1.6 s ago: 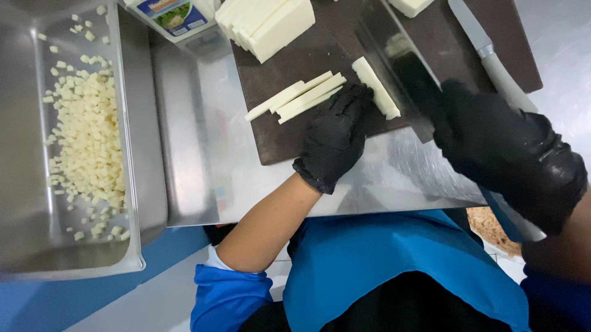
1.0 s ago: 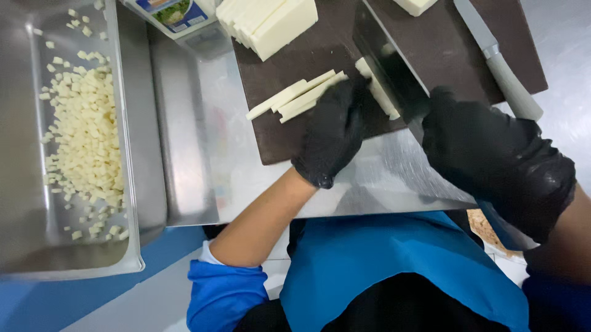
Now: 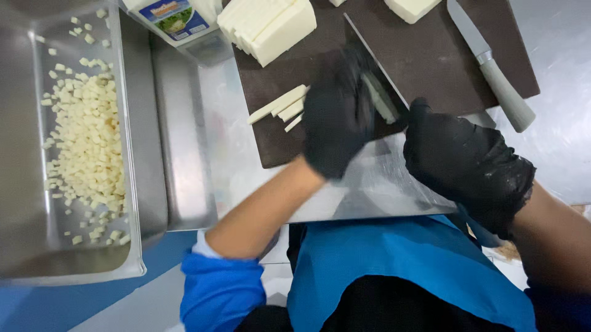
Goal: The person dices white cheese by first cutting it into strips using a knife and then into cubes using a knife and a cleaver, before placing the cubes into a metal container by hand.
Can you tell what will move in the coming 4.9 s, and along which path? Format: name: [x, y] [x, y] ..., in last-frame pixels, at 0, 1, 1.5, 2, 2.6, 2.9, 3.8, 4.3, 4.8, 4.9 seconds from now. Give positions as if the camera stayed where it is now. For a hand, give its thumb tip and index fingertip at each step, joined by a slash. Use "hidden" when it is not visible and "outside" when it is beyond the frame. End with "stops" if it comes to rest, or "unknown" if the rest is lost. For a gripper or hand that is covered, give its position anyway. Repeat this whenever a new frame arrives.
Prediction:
large steel cleaver: [386, 83] [384, 86] [370, 80] [483, 57] [560, 35] [539, 43] [529, 78] [517, 115] stops
small knife with grey handle: [486, 60] [486, 60] [486, 60] [486, 60] [486, 60] [486, 60] [451, 93] [453, 135] [421, 134] [432, 133]
thick white cheese strip: [379, 99] [379, 99] [379, 99] [379, 99] [379, 99] [379, 99] [379, 99] [372, 119] [347, 132] [347, 132]
small bunch of thin cheese strips: hidden hidden hidden [299, 53] [280, 86] stops
left hand: [364, 81]/[360, 54] [364, 132]/[375, 103] [344, 54]/[365, 49] [316, 70]/[316, 55] [297, 122]/[280, 105] [272, 174]/[256, 151] [297, 161]/[286, 139] [355, 145]/[360, 109] [307, 144]/[300, 115] [286, 142]/[280, 114]
right hand: [418, 139]/[420, 111] [412, 99]/[418, 94] [427, 94]/[415, 79] [465, 96]/[460, 73] [516, 73]/[527, 41] [512, 78]/[522, 44] [467, 130]/[489, 104] [449, 169]/[465, 146] [430, 166]/[437, 138] [432, 163]/[442, 144]

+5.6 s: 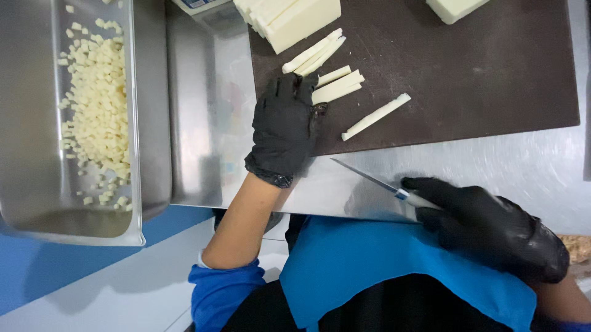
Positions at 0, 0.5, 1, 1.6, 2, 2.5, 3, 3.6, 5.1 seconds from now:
small knife with grey handle: [401, 194] [414, 177] [419, 126] [397, 140] [394, 149] [389, 152] [386, 142] [383, 148] [379, 151]
thick white cheese strip: [376, 116] [376, 116] [419, 87] [419, 93] stops
flat bundle of cheese strips: [331, 89] [324, 95] [336, 121] [332, 130] [336, 130] [334, 129] [334, 130] [328, 130] [308, 141]
left hand: [320, 109]/[312, 72] [324, 108]/[311, 82] [342, 147]/[315, 106] [337, 150]/[321, 114] [346, 142]/[337, 110] [345, 141]/[339, 112] [347, 147]/[335, 116] [339, 143]/[332, 117] [332, 147]/[320, 128]
right hand: [422, 212]/[408, 181] [443, 202]/[425, 171] [427, 158]/[431, 117] [402, 175]/[399, 130] [408, 195]/[402, 149] [401, 199]/[396, 155] [411, 194]/[396, 146] [403, 200]/[395, 156] [403, 205]/[388, 157]

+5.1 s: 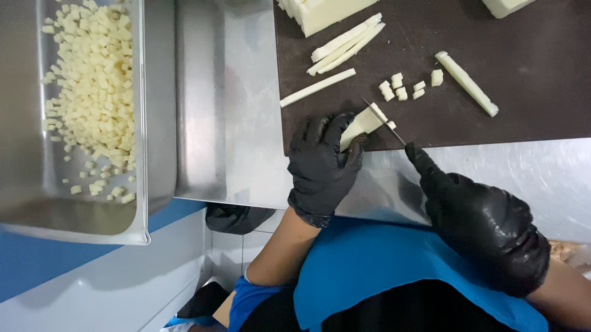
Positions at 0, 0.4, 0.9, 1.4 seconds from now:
small knife with grey handle: [405, 145] [407, 132] [396, 145] [396, 140]
right hand: [426, 203]/[414, 152] [431, 188]/[418, 136] [423, 201]/[409, 154] [422, 195]/[403, 141]

